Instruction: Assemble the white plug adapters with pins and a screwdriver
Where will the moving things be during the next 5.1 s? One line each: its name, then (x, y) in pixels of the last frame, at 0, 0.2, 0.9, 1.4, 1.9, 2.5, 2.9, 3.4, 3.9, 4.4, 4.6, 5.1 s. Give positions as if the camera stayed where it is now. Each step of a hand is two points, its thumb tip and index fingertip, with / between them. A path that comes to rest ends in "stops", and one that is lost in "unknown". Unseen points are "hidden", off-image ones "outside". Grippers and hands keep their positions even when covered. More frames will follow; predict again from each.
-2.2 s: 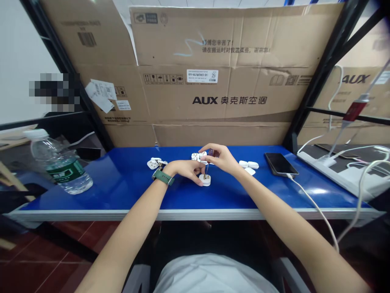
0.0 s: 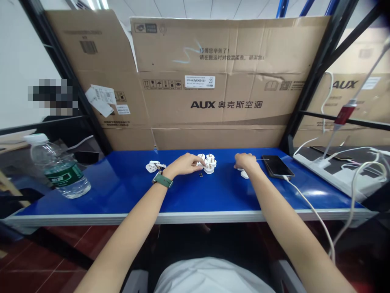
white plug cover: (234, 166) (233, 166) (225, 156) (223, 152) (220, 149) (211, 146) (208, 149) (202, 151) (203, 152) (205, 165) (203, 184) (198, 185)
white plug base with pins: (155, 164) (155, 164) hidden hidden (175, 161) (180, 161) (200, 158) (201, 155) (203, 155) (205, 164) (203, 182) (198, 182)
left hand: (204, 169)/(205, 166) (200, 171)/(207, 170) (169, 162)/(163, 159) (174, 161)/(170, 159) (175, 159)/(176, 156) (184, 166)/(182, 158) (202, 168)/(201, 157) (206, 161)/(203, 151) (206, 156)/(203, 154) (206, 162)/(201, 166) (205, 179)/(199, 182) (201, 177)/(193, 179)
right hand: (236, 167)/(237, 161) (230, 167)/(230, 162) (229, 161)/(224, 153) (225, 157)/(222, 150) (223, 152)/(217, 146) (214, 149)/(210, 145) (210, 153)/(205, 146) (207, 156)/(204, 154) (207, 156)/(203, 153) (206, 160)/(205, 163) (207, 166)/(206, 167) (205, 176)/(201, 176)

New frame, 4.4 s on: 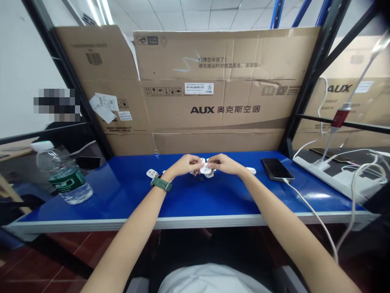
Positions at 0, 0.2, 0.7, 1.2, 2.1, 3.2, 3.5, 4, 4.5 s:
white plug cover: (205, 169) (203, 188) (199, 189) (200, 189) (200, 187) (201, 186) stops
white plug base with pins: (205, 168) (203, 186) (199, 186) (200, 187) (200, 185) (201, 184) stops
left hand: (206, 166)/(202, 170) (205, 183)/(199, 186) (201, 181)/(194, 183) (194, 194)/(200, 185) (199, 194)/(195, 185) (199, 193)/(197, 183) (200, 192)/(202, 183) stops
right hand: (206, 164)/(205, 167) (208, 170)/(207, 171) (206, 180)/(201, 180) (206, 178)/(204, 179) (203, 182)/(199, 180) (202, 173)/(202, 173) (214, 147)/(217, 155) (210, 153)/(215, 159) (209, 153)/(215, 159)

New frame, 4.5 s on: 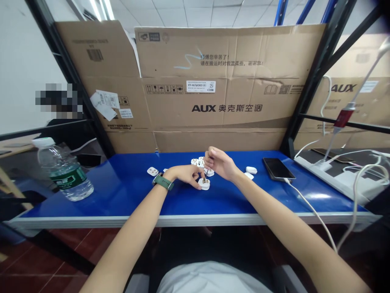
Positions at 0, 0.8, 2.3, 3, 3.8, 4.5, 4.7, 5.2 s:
right hand: (211, 151)/(217, 158) (210, 152)/(215, 160) (209, 151)/(214, 159) (212, 151)/(219, 157) (213, 154)/(221, 160) (211, 156)/(219, 161) (209, 155)/(215, 161) (204, 160)/(202, 157)

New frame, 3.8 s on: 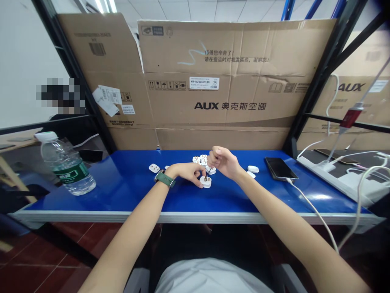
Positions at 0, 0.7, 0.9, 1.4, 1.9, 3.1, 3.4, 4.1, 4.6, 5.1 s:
right hand: (216, 152)/(223, 158) (213, 154)/(221, 159) (212, 152)/(218, 159) (206, 158)/(204, 154) (204, 159)/(204, 157) (208, 157)/(201, 152) (206, 158)/(203, 153) (210, 156)/(202, 154) (207, 159)/(205, 155) (206, 160)/(210, 157)

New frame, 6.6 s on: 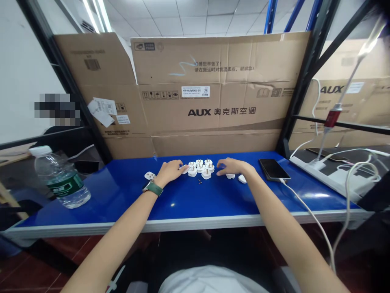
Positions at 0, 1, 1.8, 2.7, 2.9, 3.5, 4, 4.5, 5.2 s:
small red-handled screwdriver: hidden hidden hidden hidden hidden (209, 172) (208, 171) (206, 170) (205, 179)
white plug cover: (230, 174) (211, 156) (198, 170) (198, 166) (197, 167) (197, 191) stops
white plug base with pins: hidden (170, 165) (196, 173) (197, 169) (197, 170) (197, 188) stops
left hand: (187, 165)/(182, 167) (173, 172)/(172, 165) (199, 181)/(199, 170) (197, 171)/(197, 167) (197, 171)/(194, 174) (198, 185)/(184, 188) (195, 188)/(200, 185) (195, 197)/(199, 186) (199, 198)/(201, 185)
right hand: (219, 175)/(219, 168) (213, 158)/(208, 155) (200, 178)/(196, 167) (201, 170)/(198, 169) (200, 170)/(198, 171) (207, 179)/(204, 179) (205, 180)/(203, 181) (202, 178)/(198, 175) (202, 188)/(198, 189)

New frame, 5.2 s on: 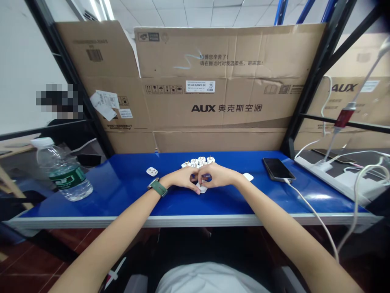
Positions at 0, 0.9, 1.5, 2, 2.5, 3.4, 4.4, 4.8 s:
right hand: (204, 185)/(200, 186) (202, 176)/(197, 178) (205, 182)/(203, 185) (204, 183)/(202, 185) (202, 180)/(202, 180) (207, 159)/(205, 160) (202, 163)/(198, 160) (202, 165)/(198, 159)

